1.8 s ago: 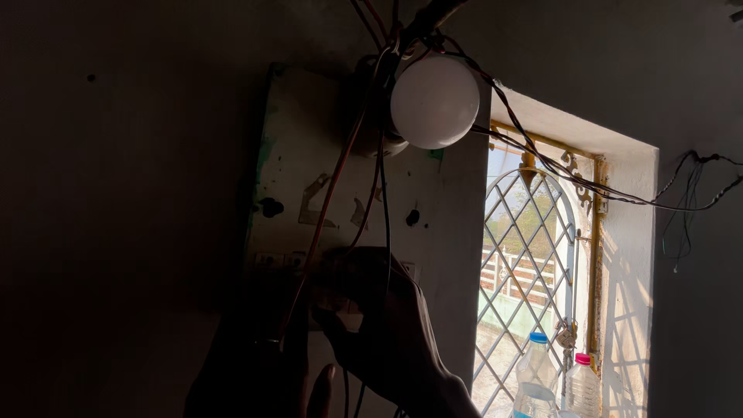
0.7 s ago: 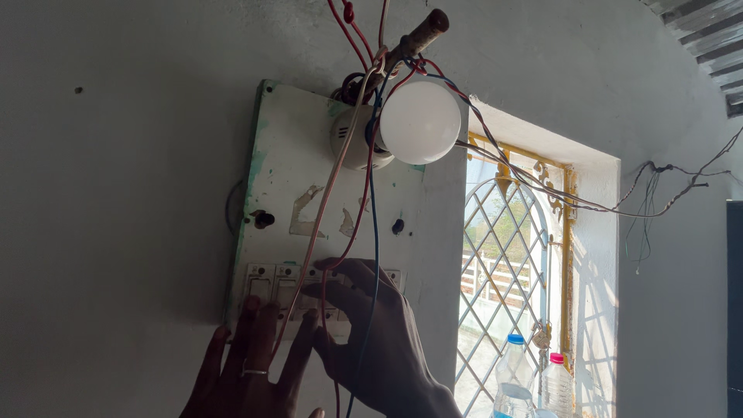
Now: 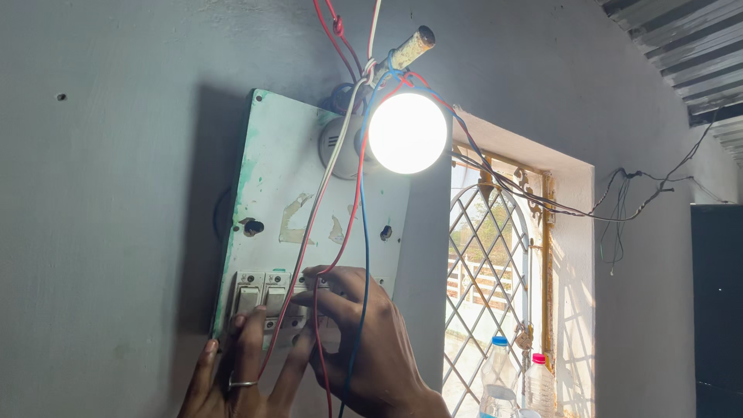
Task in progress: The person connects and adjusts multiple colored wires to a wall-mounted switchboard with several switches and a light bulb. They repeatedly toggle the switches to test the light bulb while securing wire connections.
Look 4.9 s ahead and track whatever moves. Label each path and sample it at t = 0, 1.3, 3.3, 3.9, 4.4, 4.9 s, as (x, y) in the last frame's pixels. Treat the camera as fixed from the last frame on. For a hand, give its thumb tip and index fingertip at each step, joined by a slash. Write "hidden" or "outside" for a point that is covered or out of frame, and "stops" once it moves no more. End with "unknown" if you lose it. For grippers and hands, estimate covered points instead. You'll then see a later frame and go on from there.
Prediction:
white rocker switch: (247, 301) (247, 301) (234, 309) (249, 313) (243, 307) (234, 298)
left hand: (291, 375)/(301, 325) (289, 370)/(285, 320) (252, 314)/(260, 315) (257, 317)/(269, 321) unknown
right hand: (307, 336)/(297, 298) (305, 341)/(301, 302) (297, 306)/(300, 304) (305, 313)/(307, 302) (297, 320)/(300, 300) (288, 319)/(293, 296)

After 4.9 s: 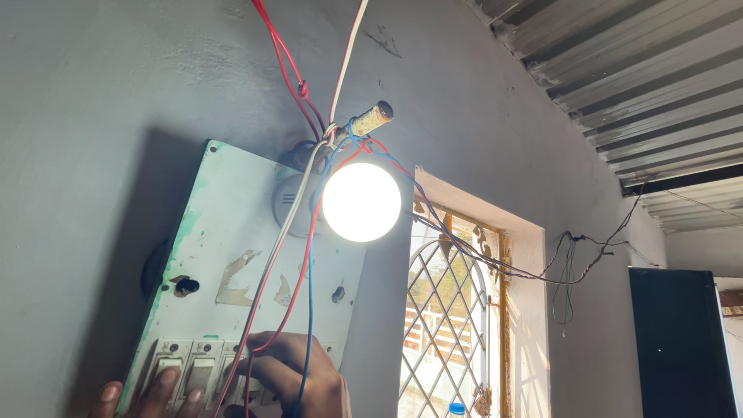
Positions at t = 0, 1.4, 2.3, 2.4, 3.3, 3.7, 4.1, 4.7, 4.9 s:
right hand: (232, 398)/(240, 368) (244, 384)/(244, 341) (237, 381)/(240, 335) (233, 380)/(238, 337) (231, 382)/(245, 340) (226, 378)/(241, 339) (235, 385)/(258, 340) (253, 382)/(256, 333) (262, 389)/(261, 339)

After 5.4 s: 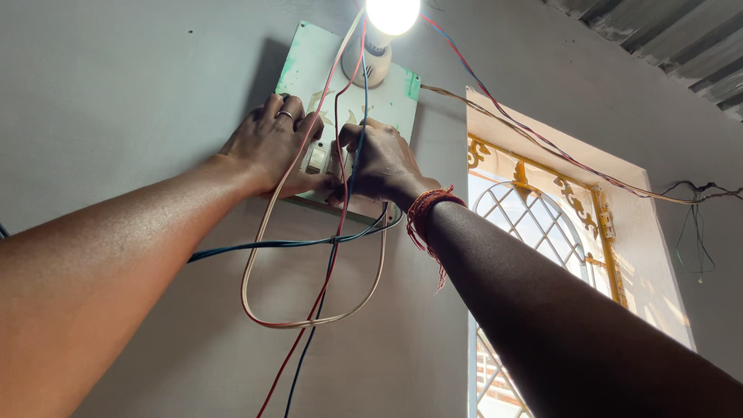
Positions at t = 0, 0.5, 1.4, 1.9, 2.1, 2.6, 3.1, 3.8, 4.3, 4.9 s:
left hand: (330, 190)/(314, 123) (317, 197)/(305, 106) (327, 178)/(302, 81) (326, 175)/(300, 86) (326, 177)/(298, 80) (327, 178)/(301, 84) (328, 177)/(302, 84) (330, 177)/(304, 75) stops
right hand: (332, 203)/(346, 152) (333, 187)/(345, 125) (338, 186)/(342, 92) (339, 183)/(341, 94) (339, 180)/(341, 94) (341, 181)/(344, 100) stops

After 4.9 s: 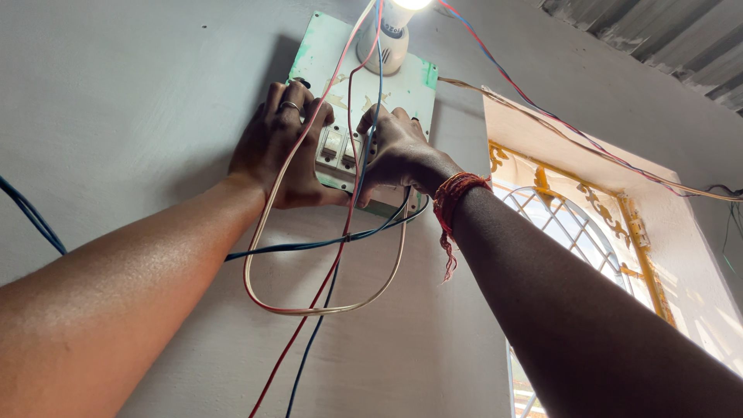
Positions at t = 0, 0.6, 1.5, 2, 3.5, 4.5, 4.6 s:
left hand: (353, 209)/(322, 115) (356, 208)/(323, 115) (360, 206)/(330, 117) (360, 211)/(331, 116) (369, 213)/(342, 115) (368, 219)/(345, 114) (368, 219)/(345, 113)
right hand: (364, 211)/(363, 133) (364, 210)/(364, 134) (367, 214)/(370, 137) (367, 212)/(372, 138) (374, 218)/(386, 147) stops

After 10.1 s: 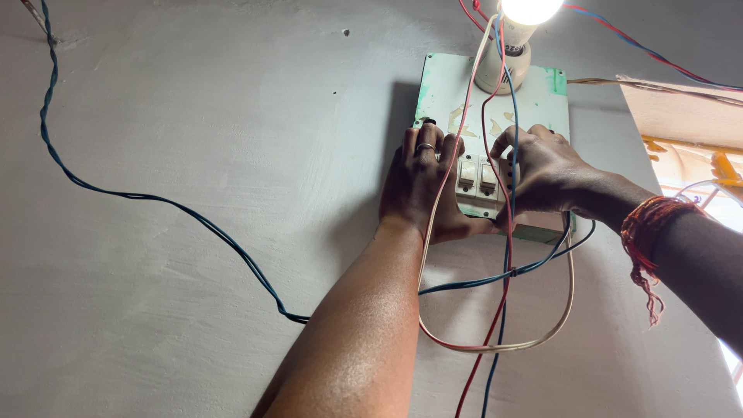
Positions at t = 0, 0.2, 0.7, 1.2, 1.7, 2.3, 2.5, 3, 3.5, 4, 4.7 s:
left hand: (501, 234)/(449, 141) (502, 234)/(449, 142) (502, 230)/(450, 141) (500, 233)/(452, 139) (502, 229)/(452, 137) (504, 231)/(449, 139) (502, 232)/(449, 140) (499, 231)/(453, 134) (499, 232)/(453, 139) (500, 231)/(452, 138) (499, 235)/(459, 123)

